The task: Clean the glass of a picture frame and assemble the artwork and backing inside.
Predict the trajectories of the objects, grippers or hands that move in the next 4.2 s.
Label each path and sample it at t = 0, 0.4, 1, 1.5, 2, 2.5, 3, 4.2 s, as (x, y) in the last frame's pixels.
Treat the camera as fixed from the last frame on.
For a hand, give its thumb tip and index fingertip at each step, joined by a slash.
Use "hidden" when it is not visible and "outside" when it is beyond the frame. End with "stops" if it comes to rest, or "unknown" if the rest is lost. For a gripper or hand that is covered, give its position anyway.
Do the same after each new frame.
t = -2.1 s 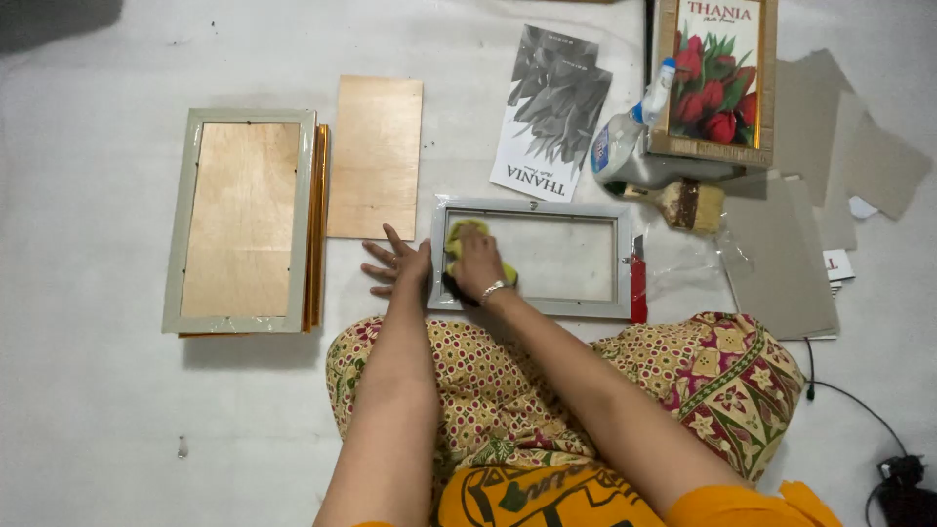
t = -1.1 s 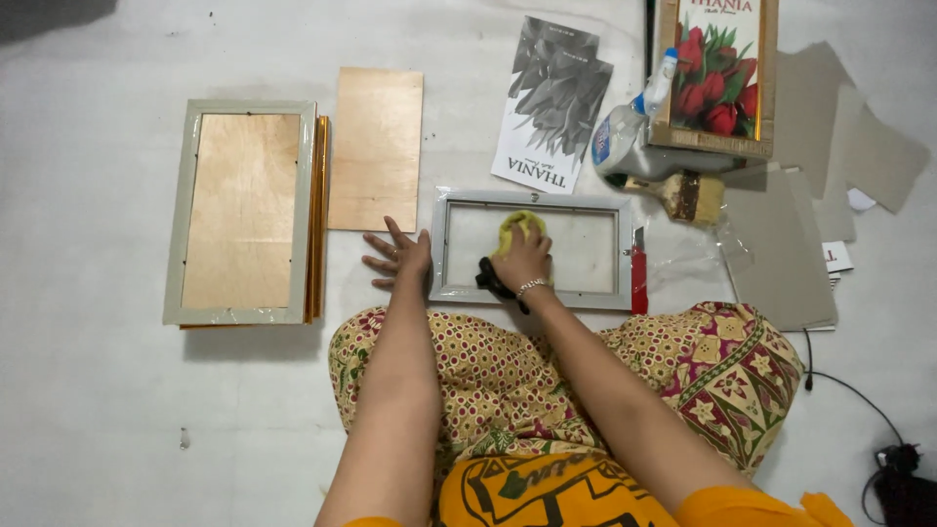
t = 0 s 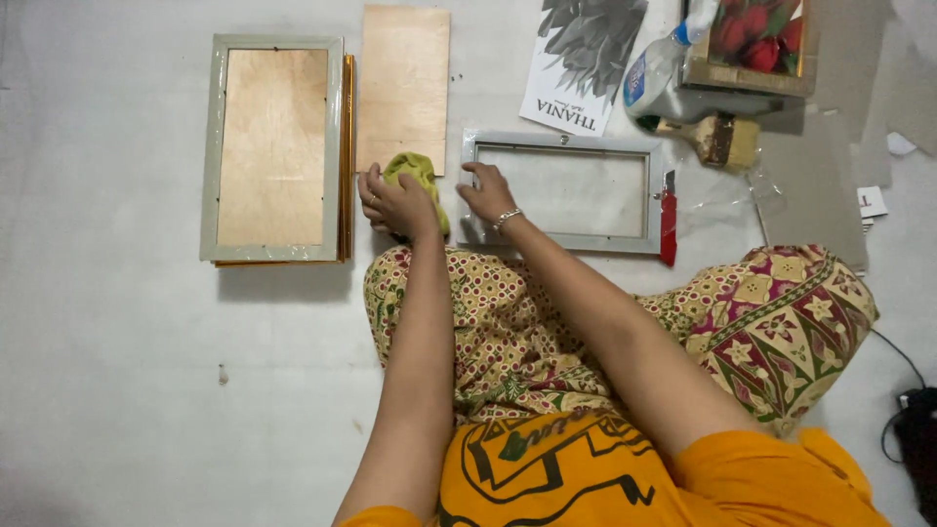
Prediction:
yellow-green and black cloth: (414, 190) (393, 202) stops
black-and-white tulip print sheet: (581, 59) (581, 59) (583, 65) (574, 27) (536, 132) (563, 176) (555, 195) (550, 191)
left hand: (401, 176)/(377, 167) (446, 179)/(446, 166) (444, 186)/(442, 174) (490, 183)/(451, 140) (488, 168)/(496, 164) (483, 178)/(482, 169) (480, 199)/(471, 174) (491, 195)/(478, 159)
right hand: (458, 189)/(461, 167) (585, 143)/(582, 141) (577, 136)/(609, 134) (578, 86)/(598, 64) (578, 181)/(586, 157) (636, 182)/(640, 172) (617, 207)/(639, 187) (609, 206)/(617, 178)

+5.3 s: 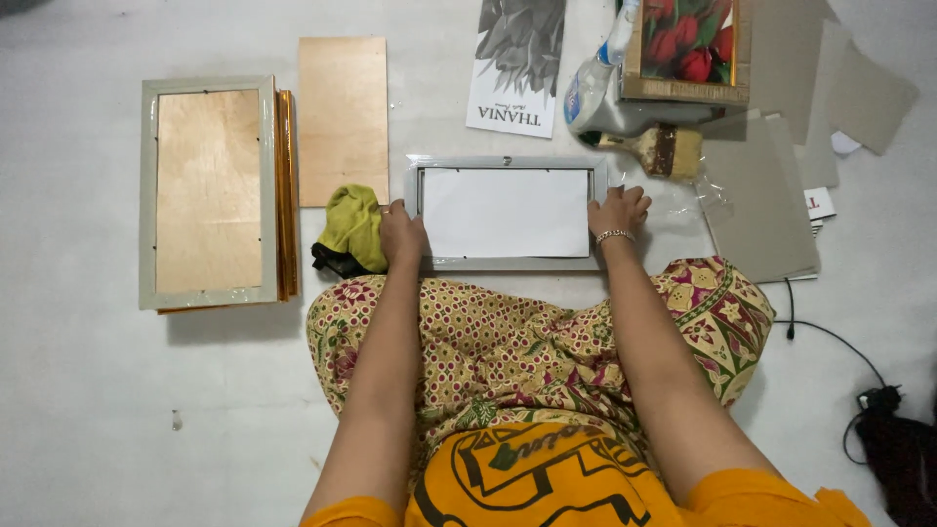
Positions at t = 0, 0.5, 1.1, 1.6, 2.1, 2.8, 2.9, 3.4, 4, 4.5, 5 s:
clear plastic film: (681, 205) (681, 205) (682, 210) (676, 195) (685, 179) (567, 195) (534, 208) (516, 204) (509, 183) stops
left hand: (418, 219)/(402, 204) (415, 218)/(401, 203) (419, 216)/(404, 202) (417, 215)/(402, 201) (418, 213)/(402, 200) (427, 202)/(410, 186) (436, 192)/(438, 190) (441, 189)/(431, 185) (446, 189)/(431, 181) (453, 177)/(414, 162) (455, 155)/(448, 151)
right hand: (595, 202)/(610, 194) (602, 195)/(621, 186) (676, 202)/(682, 220) (699, 175)/(690, 185) (722, 159)/(711, 165) (551, 182)/(548, 175) (493, 223)/(486, 209) (642, 187)/(632, 181) (550, 224)/(557, 203) (543, 214)/(548, 205) (544, 224)/(546, 208)

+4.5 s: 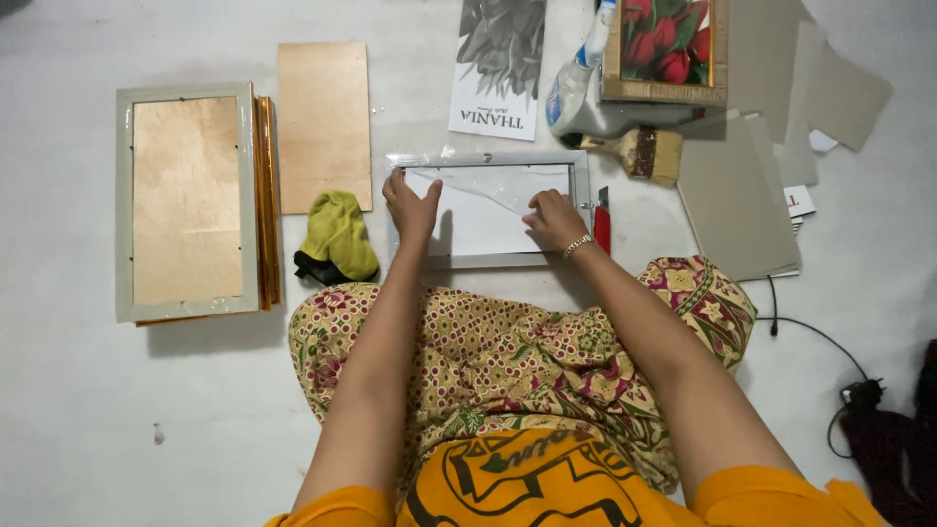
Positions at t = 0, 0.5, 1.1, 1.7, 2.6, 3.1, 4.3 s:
clear plastic film: (486, 184) (487, 185) (518, 177) (505, 185) (486, 202) stops
left hand: (438, 184)/(398, 169) (440, 162)/(432, 158) (486, 117)/(468, 95) (465, 134)/(470, 130) (420, 153)/(397, 140) (423, 218)/(419, 182) (433, 222)/(416, 184)
right hand: (529, 218)/(533, 210) (530, 228)/(531, 213) (563, 190)/(564, 187) (560, 179)/(563, 171) (553, 189)/(555, 179) (548, 202)/(548, 194) (553, 211)/(561, 178)

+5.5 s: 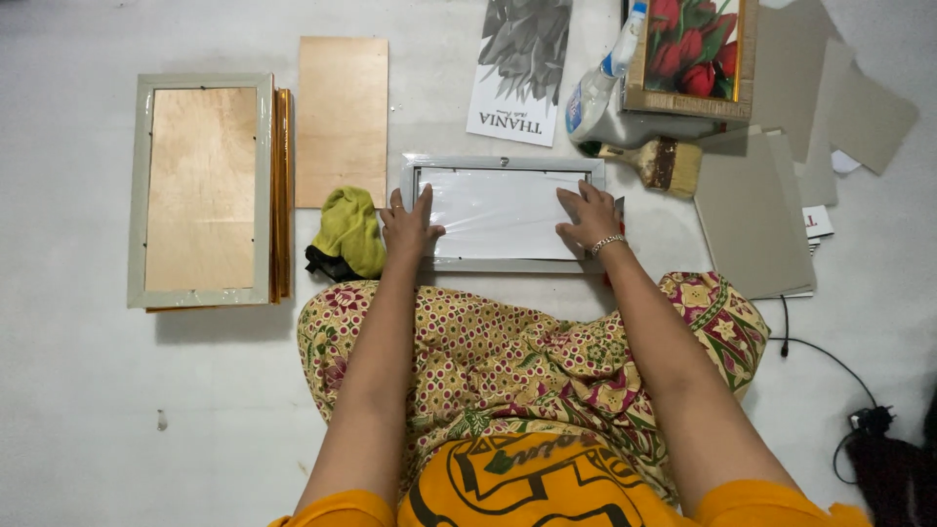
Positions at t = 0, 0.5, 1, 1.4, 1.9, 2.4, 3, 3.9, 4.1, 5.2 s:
plywood backing board: (343, 122) (343, 122) (343, 122) (343, 122) (343, 122) (343, 122) (343, 122) (343, 122) (349, 128) (457, 161)
left hand: (444, 228)/(427, 185) (440, 230)/(429, 189) (437, 231)/(425, 189) (436, 231)/(401, 209) (432, 233)/(403, 213) (438, 225)/(414, 185) (438, 230)/(422, 187) (350, 210)/(321, 197) (354, 213)/(324, 198) (353, 196)/(346, 180)
right hand: (556, 225)/(559, 189) (603, 221)/(608, 220) (612, 215)/(616, 210) (590, 223)/(612, 206) (583, 222)/(612, 202) (585, 196)/(589, 184) (581, 197)/(596, 173) (384, 205)/(399, 188) (383, 202)/(400, 184) (568, 193)/(552, 191)

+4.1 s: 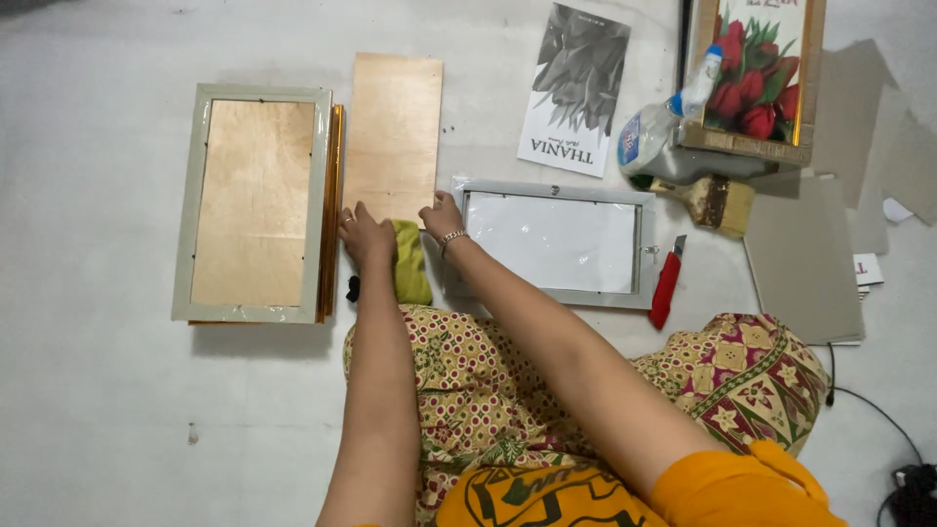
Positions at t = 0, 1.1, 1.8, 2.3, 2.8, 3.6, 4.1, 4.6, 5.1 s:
plywood backing board: (395, 141) (504, 180) (628, 234) (613, 238) (590, 232) (572, 233) (566, 235) (551, 235) (548, 233)
left hand: (388, 221)/(359, 204) (390, 205)/(385, 189) (469, 229)/(468, 207) (472, 238)/(469, 208) (472, 238)/(468, 206) (489, 248)/(463, 207) (485, 248)/(465, 207) (468, 249)/(461, 208) (469, 248)/(459, 207)
right hand: (417, 211)/(434, 195) (607, 216)/(590, 212) (717, 223)/(720, 227) (696, 215)/(701, 219) (670, 207)/(680, 210) (648, 216)/(658, 218) (617, 223)/(663, 210) (601, 224)/(648, 212) (595, 229)/(640, 214)

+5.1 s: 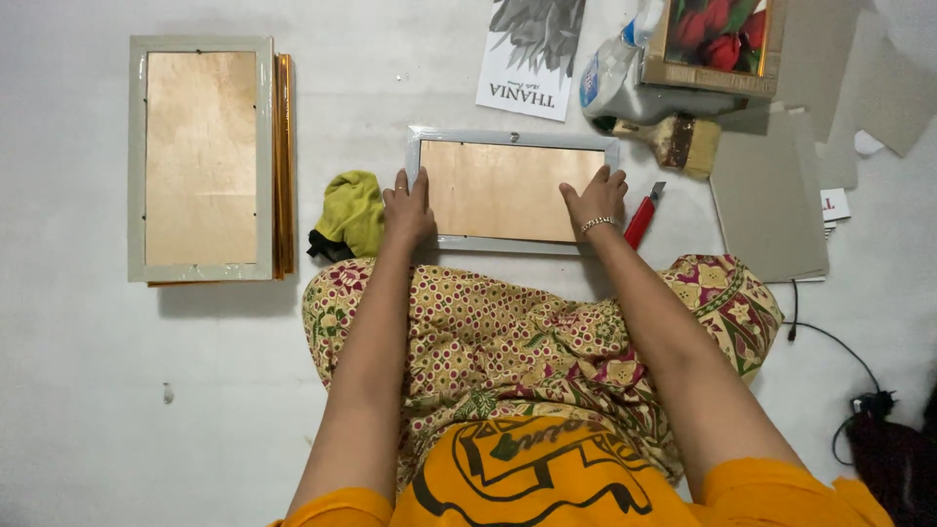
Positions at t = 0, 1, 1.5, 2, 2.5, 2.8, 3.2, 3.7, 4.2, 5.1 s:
left hand: (434, 213)/(422, 171) (456, 218)/(419, 171) (541, 266)/(549, 247) (540, 259)/(547, 234) (540, 253)/(547, 234) (540, 252)/(547, 235) (540, 257)/(552, 231) (510, 233)/(508, 206) (426, 207)/(392, 196) (421, 207)/(393, 192)
right hand: (561, 187)/(607, 170) (575, 225)/(602, 181) (566, 231)/(590, 181) (557, 236)/(575, 187) (557, 234)/(572, 196) (555, 233)/(567, 192) (558, 228)/(565, 194) (559, 228)/(568, 191) (572, 201)/(604, 171) (597, 181)/(608, 166)

